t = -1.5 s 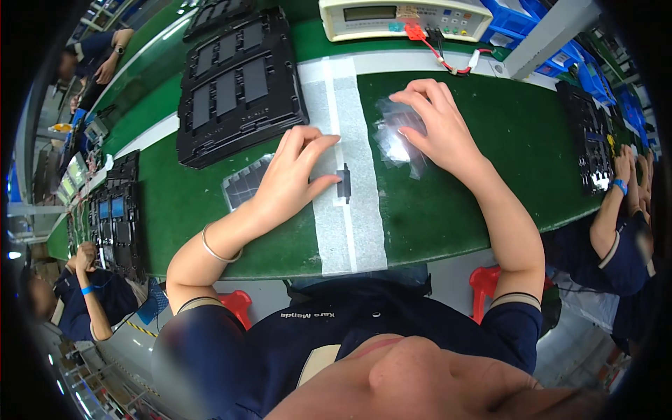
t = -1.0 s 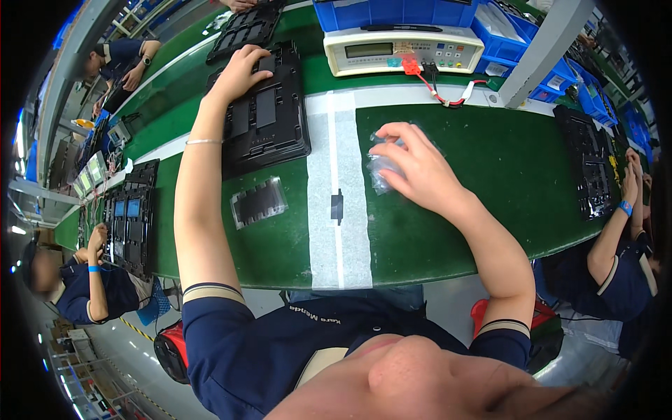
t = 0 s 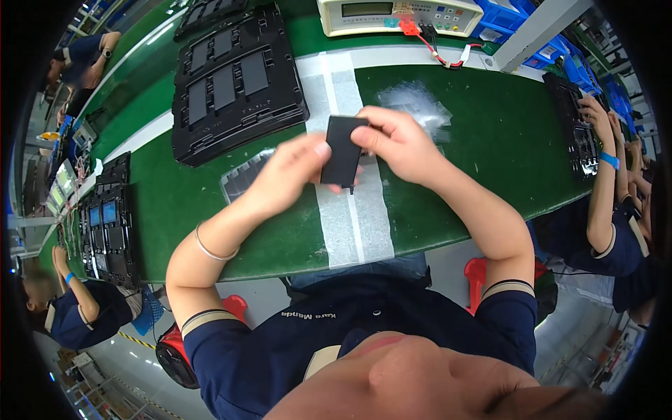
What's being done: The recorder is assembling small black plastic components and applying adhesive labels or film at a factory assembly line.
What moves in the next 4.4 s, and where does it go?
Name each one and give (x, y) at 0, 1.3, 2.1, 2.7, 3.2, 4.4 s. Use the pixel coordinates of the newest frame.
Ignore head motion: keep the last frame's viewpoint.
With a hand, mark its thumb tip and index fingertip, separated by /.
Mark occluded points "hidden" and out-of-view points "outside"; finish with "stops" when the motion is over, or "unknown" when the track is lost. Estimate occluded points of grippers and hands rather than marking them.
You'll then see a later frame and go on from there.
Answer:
flat black rectangular battery: (342, 151) (339, 186) (336, 167) (324, 183) (377, 162) (371, 170)
small black adhesive strip: hidden hidden hidden hidden (351, 175) (358, 198)
left hand: (329, 151)/(343, 146) (355, 192)/(356, 211) (350, 176)/(365, 180) (347, 190)/(359, 182) (332, 222)/(339, 185) (320, 225)/(333, 205)
right hand: (349, 134)/(351, 141) (389, 135)/(342, 145) (358, 154)/(347, 126) (357, 208)/(324, 172) (401, 191)/(384, 163) (401, 206)/(385, 181)

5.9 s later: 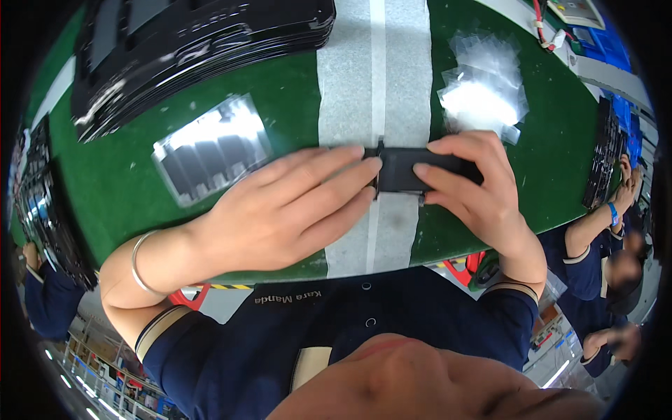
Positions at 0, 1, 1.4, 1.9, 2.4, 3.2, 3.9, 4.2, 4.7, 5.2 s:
flat black rectangular battery: (425, 171) (377, 270) (371, 262) (416, 280) (421, 285) (408, 271) (404, 274) (413, 271) (397, 275) (389, 272)
small black adhesive strip: (379, 169) (390, 261) (380, 244) (421, 271) (422, 283) (411, 254) (406, 268) (440, 253) (431, 258) (416, 249)
left hand: (326, 215)/(353, 192) (377, 272)/(389, 261) (367, 261)/(373, 250) (391, 291)/(398, 290) (403, 279)/(402, 299) (392, 261)/(403, 248) (399, 269)/(396, 260) (408, 280)/(419, 257) (393, 275)/(406, 263) (384, 267)/(400, 257)
right hand: (436, 195)/(425, 162) (477, 255)/(479, 256) (496, 113)/(505, 119) (399, 276)/(410, 265) (398, 269)/(417, 274) (418, 269)/(438, 253) (409, 312)/(431, 260) (428, 282)/(434, 268) (401, 283)/(420, 265) (426, 284)/(442, 256)

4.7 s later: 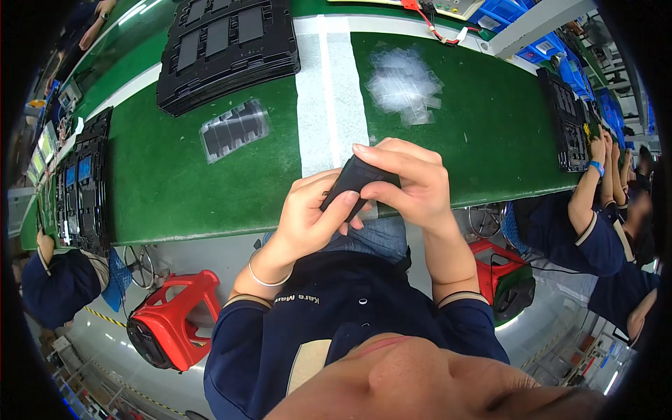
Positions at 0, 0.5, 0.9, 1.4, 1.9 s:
flat black rectangular battery: (354, 187) (346, 183) (345, 185) (339, 177) (328, 175)
small black adhesive strip: (375, 166) (359, 157) (359, 159) (347, 148) (342, 151)
left hand: (353, 191)/(366, 191) (344, 184)/(360, 188) (346, 188)/(357, 189) (333, 180)/(353, 175) (329, 182)/(337, 187)
right hand: (359, 195)/(355, 151) (370, 174)/(376, 153) (359, 160)/(364, 160) (369, 145)/(360, 159) (331, 150)/(339, 150)

